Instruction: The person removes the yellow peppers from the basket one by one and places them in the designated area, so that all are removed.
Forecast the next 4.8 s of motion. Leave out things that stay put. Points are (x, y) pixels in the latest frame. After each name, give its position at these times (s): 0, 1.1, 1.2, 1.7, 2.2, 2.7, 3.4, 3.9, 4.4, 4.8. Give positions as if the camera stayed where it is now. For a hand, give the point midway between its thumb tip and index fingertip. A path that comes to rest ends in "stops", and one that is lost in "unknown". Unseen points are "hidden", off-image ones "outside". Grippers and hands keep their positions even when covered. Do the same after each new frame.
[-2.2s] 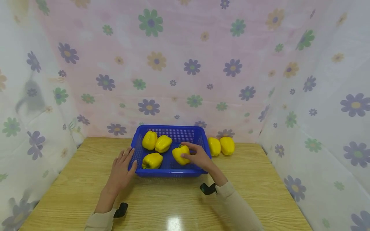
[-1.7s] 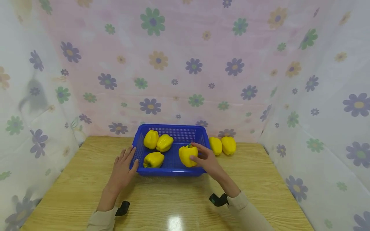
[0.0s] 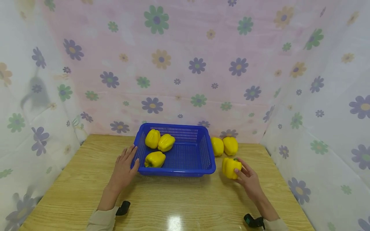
yellow bell pepper: (232, 168) (250, 152) (250, 151) (245, 147) (243, 147) stops
right hand: (241, 164) (259, 148) (259, 147) (253, 142) (249, 141) (249, 142) (247, 132) (226, 136) (197, 150) (181, 154)

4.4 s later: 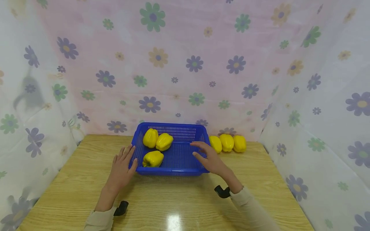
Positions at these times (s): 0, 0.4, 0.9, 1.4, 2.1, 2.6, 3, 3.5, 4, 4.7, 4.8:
yellow bell pepper: (153, 159) (153, 159) (153, 159) (153, 159) (151, 159) (159, 158) (168, 159) stops
right hand: (195, 149) (179, 153) (166, 154) (159, 158) (154, 160) (160, 156) (168, 154) (169, 159) stops

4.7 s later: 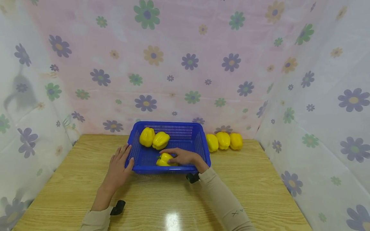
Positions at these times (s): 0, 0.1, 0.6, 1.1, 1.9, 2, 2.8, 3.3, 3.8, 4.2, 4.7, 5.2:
yellow bell pepper: (165, 160) (165, 160) (166, 159) (170, 156) (175, 150) (177, 150) (189, 155) (197, 157) (210, 155) (224, 154) (219, 163) (217, 160)
right hand: (166, 158) (167, 158) (167, 157) (171, 152) (180, 144) (181, 144) (195, 149) (203, 151) (219, 152) (233, 151) (226, 157) (223, 153)

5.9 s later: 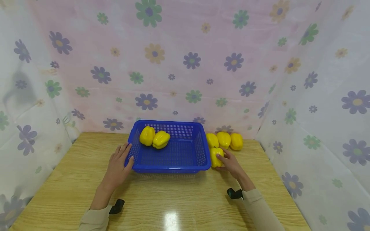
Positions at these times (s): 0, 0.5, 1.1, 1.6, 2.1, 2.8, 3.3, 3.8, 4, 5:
right hand: (222, 152) (221, 151) (223, 153) (230, 151) (215, 148) (187, 132) (179, 128) (172, 137) (171, 138) (168, 138)

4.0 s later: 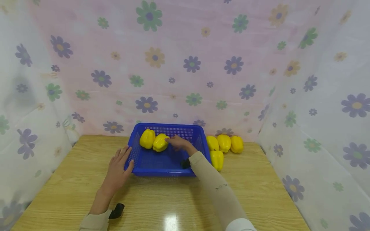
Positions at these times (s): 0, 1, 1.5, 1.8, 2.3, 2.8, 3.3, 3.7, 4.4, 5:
yellow bell pepper: (161, 142) (163, 145) (166, 145) (166, 146) (168, 146) (171, 140) (171, 143) (171, 147) (179, 155) (188, 175)
right hand: (171, 141) (168, 141) (169, 141) (168, 142) (170, 142) (172, 137) (174, 140) (175, 142) (185, 150) (195, 170)

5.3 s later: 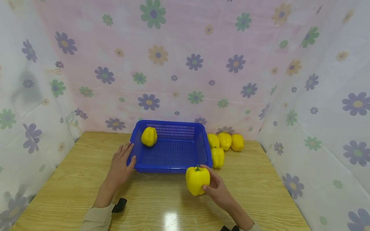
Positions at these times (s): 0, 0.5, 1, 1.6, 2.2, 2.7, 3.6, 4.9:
yellow bell pepper: (198, 180) (211, 187) (228, 183) (236, 173) (235, 163) (233, 160) (231, 157) (231, 158)
right hand: (204, 175) (218, 181) (234, 179) (243, 169) (241, 159) (239, 156) (235, 154) (241, 150)

